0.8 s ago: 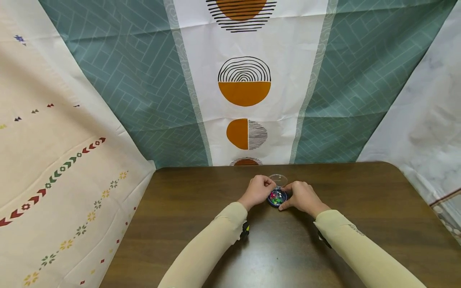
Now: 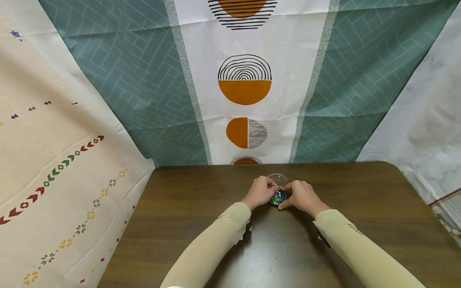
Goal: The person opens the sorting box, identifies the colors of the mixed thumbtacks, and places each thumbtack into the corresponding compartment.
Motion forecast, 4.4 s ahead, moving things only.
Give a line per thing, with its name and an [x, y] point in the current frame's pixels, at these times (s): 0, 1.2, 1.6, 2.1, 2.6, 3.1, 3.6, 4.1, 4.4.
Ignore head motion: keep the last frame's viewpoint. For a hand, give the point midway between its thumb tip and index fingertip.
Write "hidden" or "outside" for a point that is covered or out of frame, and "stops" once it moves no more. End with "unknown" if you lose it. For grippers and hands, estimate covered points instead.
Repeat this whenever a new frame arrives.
left hand: [276, 188] [275, 186] [258, 179] [241, 203] [242, 210] [242, 207] [241, 206] stops

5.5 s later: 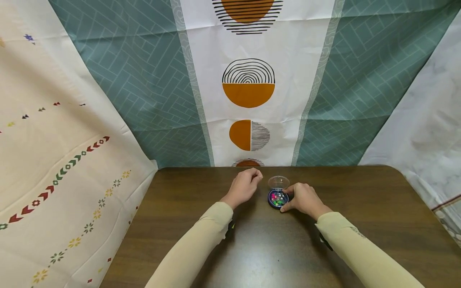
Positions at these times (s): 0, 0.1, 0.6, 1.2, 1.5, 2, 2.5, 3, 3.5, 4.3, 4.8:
small thumbtack: [261, 178] [264, 177] [276, 185] [281, 192] [283, 192] hidden hidden hidden hidden hidden hidden
left hand: [260, 178] [262, 177] [275, 184] [280, 190] [282, 191] [281, 190] [264, 173] [258, 173] [267, 176] [269, 178] [272, 186]

